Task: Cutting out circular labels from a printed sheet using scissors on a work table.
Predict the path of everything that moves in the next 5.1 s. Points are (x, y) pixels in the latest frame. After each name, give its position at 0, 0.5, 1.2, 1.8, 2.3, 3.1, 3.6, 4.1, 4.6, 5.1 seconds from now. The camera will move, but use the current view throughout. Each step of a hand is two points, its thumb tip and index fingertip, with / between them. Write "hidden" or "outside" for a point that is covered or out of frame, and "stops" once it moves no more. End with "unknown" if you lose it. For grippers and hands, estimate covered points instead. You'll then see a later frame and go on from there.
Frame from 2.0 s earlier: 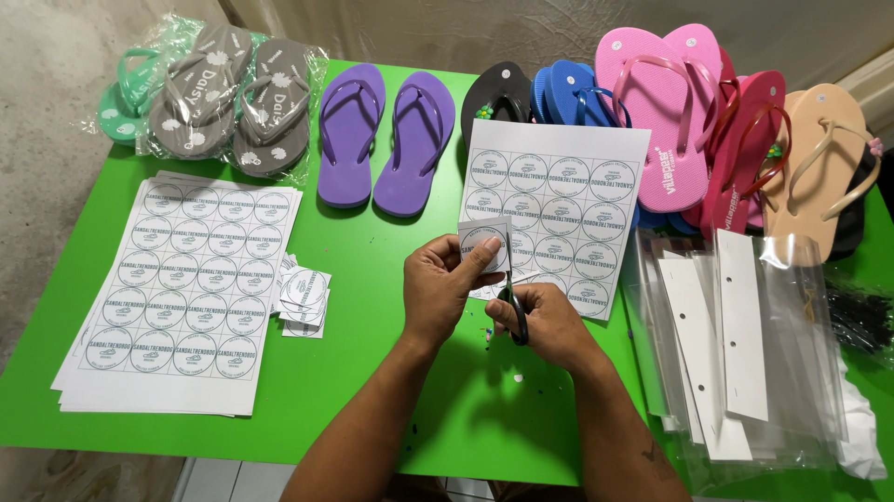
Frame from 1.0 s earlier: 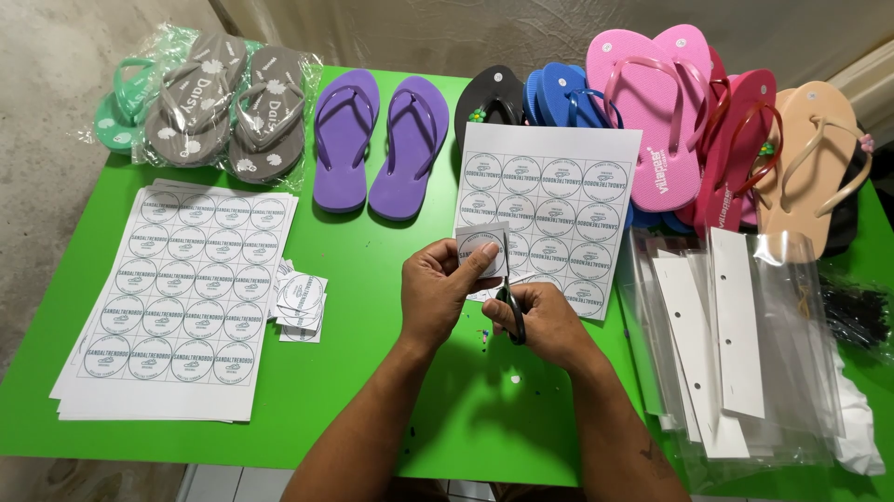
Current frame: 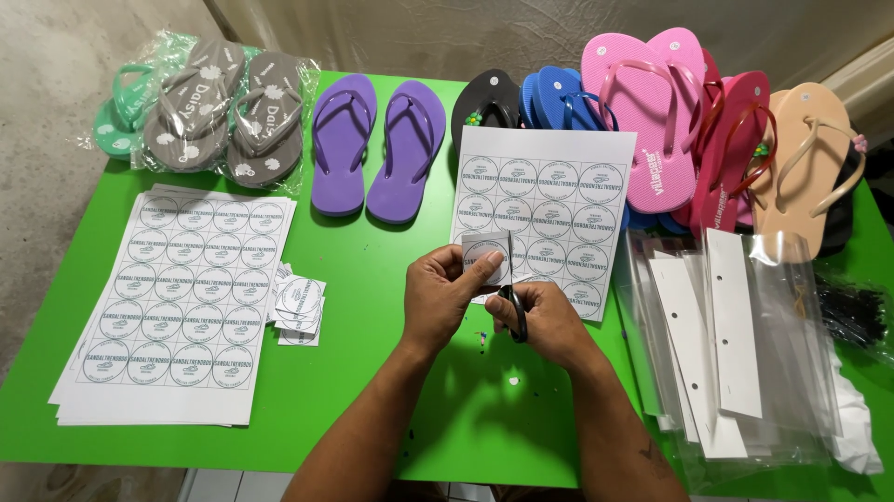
black-handled scissors: (511, 293) (511, 293) (513, 292) (562, 269) (569, 267) (514, 285) (503, 296) stops
small square paper label: (486, 258) (486, 259) (488, 260) (497, 286) (503, 266) (466, 237) (474, 240) stops
left hand: (494, 254)/(488, 261) (498, 254)/(491, 263) (498, 256)/(491, 263) (511, 292)/(505, 290) (518, 281)/(506, 278) (477, 242)/(475, 252) (482, 249)/(477, 260) stops
right hand: (484, 297)/(500, 328) (484, 297)/(499, 327) (485, 296)/(501, 328) (519, 267)/(544, 243) (525, 262)/(558, 245) (484, 297)/(496, 320) (478, 308)/(485, 321) (476, 307)/(493, 331) stops

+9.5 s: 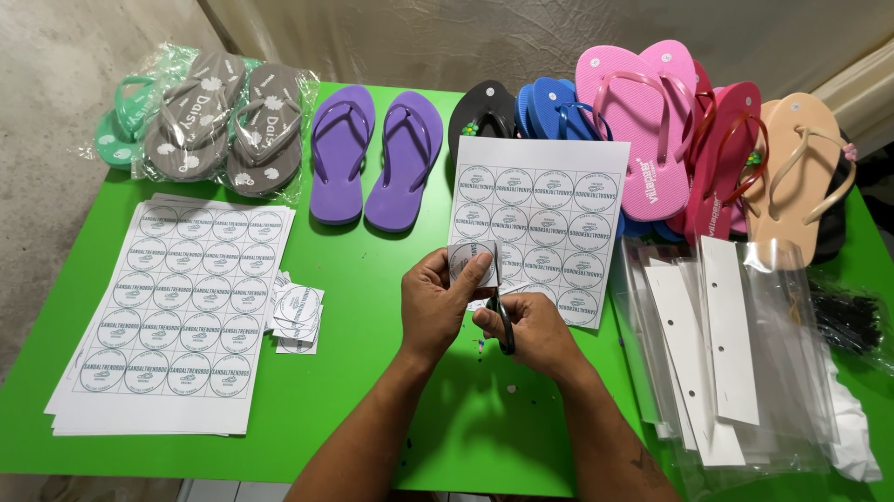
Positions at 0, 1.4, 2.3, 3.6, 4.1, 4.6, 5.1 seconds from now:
black-handled scissors: (499, 301) (503, 297) (505, 295) (540, 273) (670, 283) (637, 255) (641, 264)
small square paper label: (472, 265) (477, 268) (472, 267) (291, 302) (299, 305) stops
printed sheet of sixteen circular labels: (532, 227) (532, 227) (532, 227) (532, 227) (532, 227) (532, 227) (502, 229)
left hand: (486, 255)/(481, 264) (482, 262)/(475, 271) (492, 255)/(484, 267) (310, 298)/(274, 283) unknown
right hand: (473, 309)/(488, 334) (477, 305)/(492, 334) (479, 304)/(488, 329) (519, 272)/(501, 281) (644, 246)/(651, 244) (587, 240)/(638, 240) (585, 257)/(659, 243)

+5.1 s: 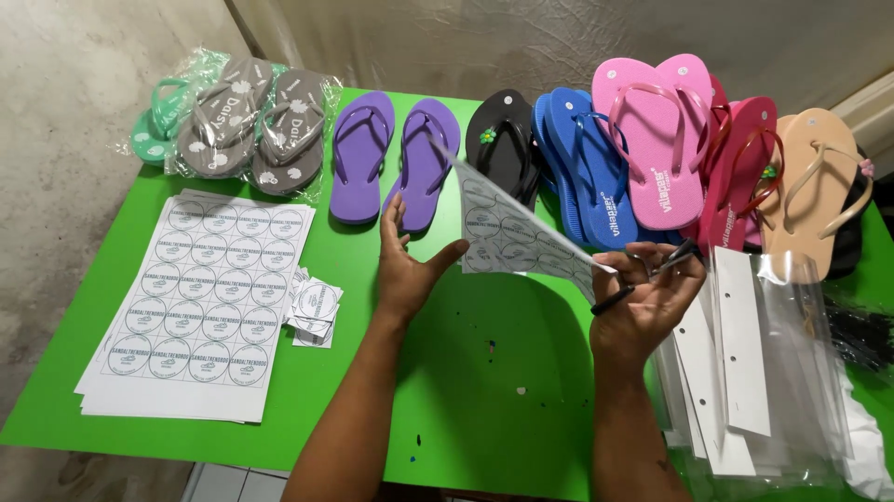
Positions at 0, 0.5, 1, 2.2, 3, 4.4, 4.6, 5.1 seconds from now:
black-handled scissors: (654, 272) (656, 274) (558, 273) (582, 271) (574, 269) hidden hidden (582, 274)
printed sheet of sixteen circular labels: (517, 234) (514, 222) (461, 213) (501, 210) (484, 202) (559, 271) (558, 273) (472, 183)
left hand: (469, 245)/(399, 198) (451, 231)/(444, 242) (456, 239)/(445, 246) (440, 243)/(427, 224) (431, 239)/(414, 222) (502, 306)/(503, 300) (499, 301)/(502, 295) (433, 241)/(427, 239)
right hand: (598, 264)/(672, 252) (605, 254)/(657, 243) (515, 272)/(554, 252) (546, 266)/(593, 251) (533, 266)/(574, 252) (572, 249)/(590, 246) (571, 248)/(592, 246) (547, 257)/(579, 253)

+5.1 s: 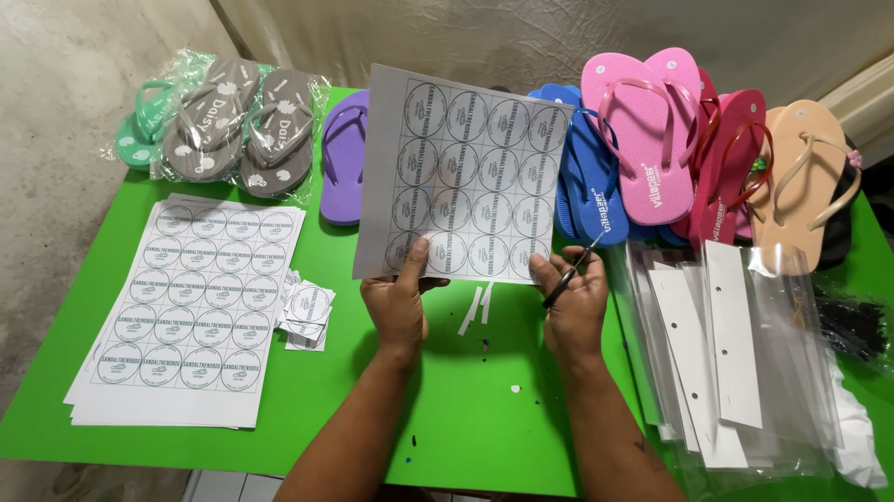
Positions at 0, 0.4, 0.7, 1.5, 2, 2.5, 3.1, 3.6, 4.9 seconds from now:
black-handled scissors: (573, 271) (564, 269) (567, 272) (492, 311) (495, 309) stops
printed sheet of sixteen circular labels: (461, 181) (452, 203) (442, 198) (396, 192) (420, 199) (421, 199) (420, 199) (415, 202) (409, 200)
left hand: (422, 240)/(416, 239) (477, 264)/(473, 264) (472, 265)/(469, 269) (455, 263)/(436, 252) (467, 275)/(460, 263) (472, 274)/(470, 264) (474, 272)/(471, 263) (471, 266)/(471, 262) (469, 262)/(470, 256)
right hand: (537, 254)/(570, 249) (525, 260)/(560, 250) (530, 256)/(555, 247) (473, 325)/(479, 342) (474, 317)/(485, 339) (475, 315)/(488, 342) stops

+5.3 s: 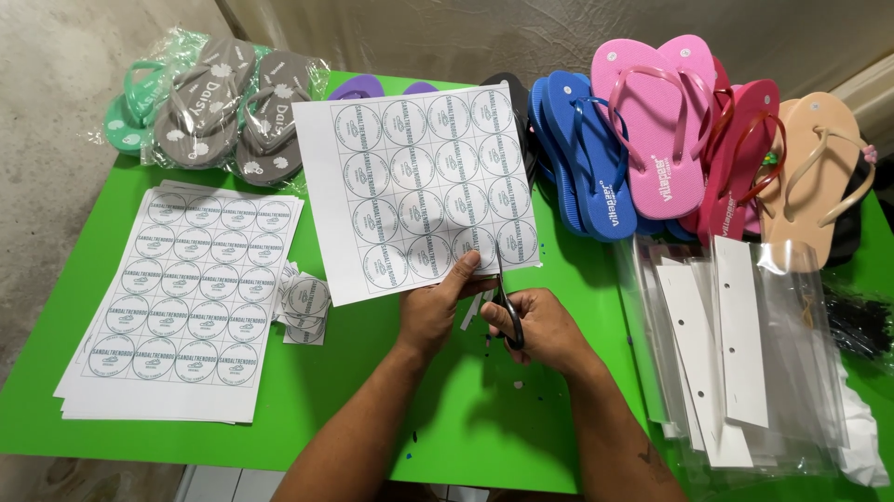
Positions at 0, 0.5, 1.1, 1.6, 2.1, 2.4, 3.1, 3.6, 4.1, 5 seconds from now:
black-handled scissors: (503, 296) (502, 294) (507, 291) (507, 292) (512, 290) (512, 289) (518, 288) (521, 287) (520, 286) (530, 285)
printed sheet of sixteen circular labels: (418, 190) (419, 190) (428, 193) (428, 192) (437, 196) (435, 196) (442, 198) (448, 200) (448, 200) (459, 204)
left hand: (479, 262)/(479, 257) (472, 264)/(453, 246) (478, 278)/(454, 249) (479, 284)/(460, 259) (487, 280)/(471, 257) (486, 274)/(470, 252) (491, 274)/(468, 244) (494, 286)/(471, 260) (493, 289)/(474, 267) (501, 298)/(484, 274)
right hand: (479, 305)/(498, 337) (479, 307)/(498, 337) (483, 300)/(500, 334) (482, 301)/(501, 335) (487, 296)/(502, 330) (488, 297)/(504, 330) (492, 292)/(506, 327) (497, 290)/(509, 325) (496, 290)/(511, 326) (504, 282)/(514, 319)

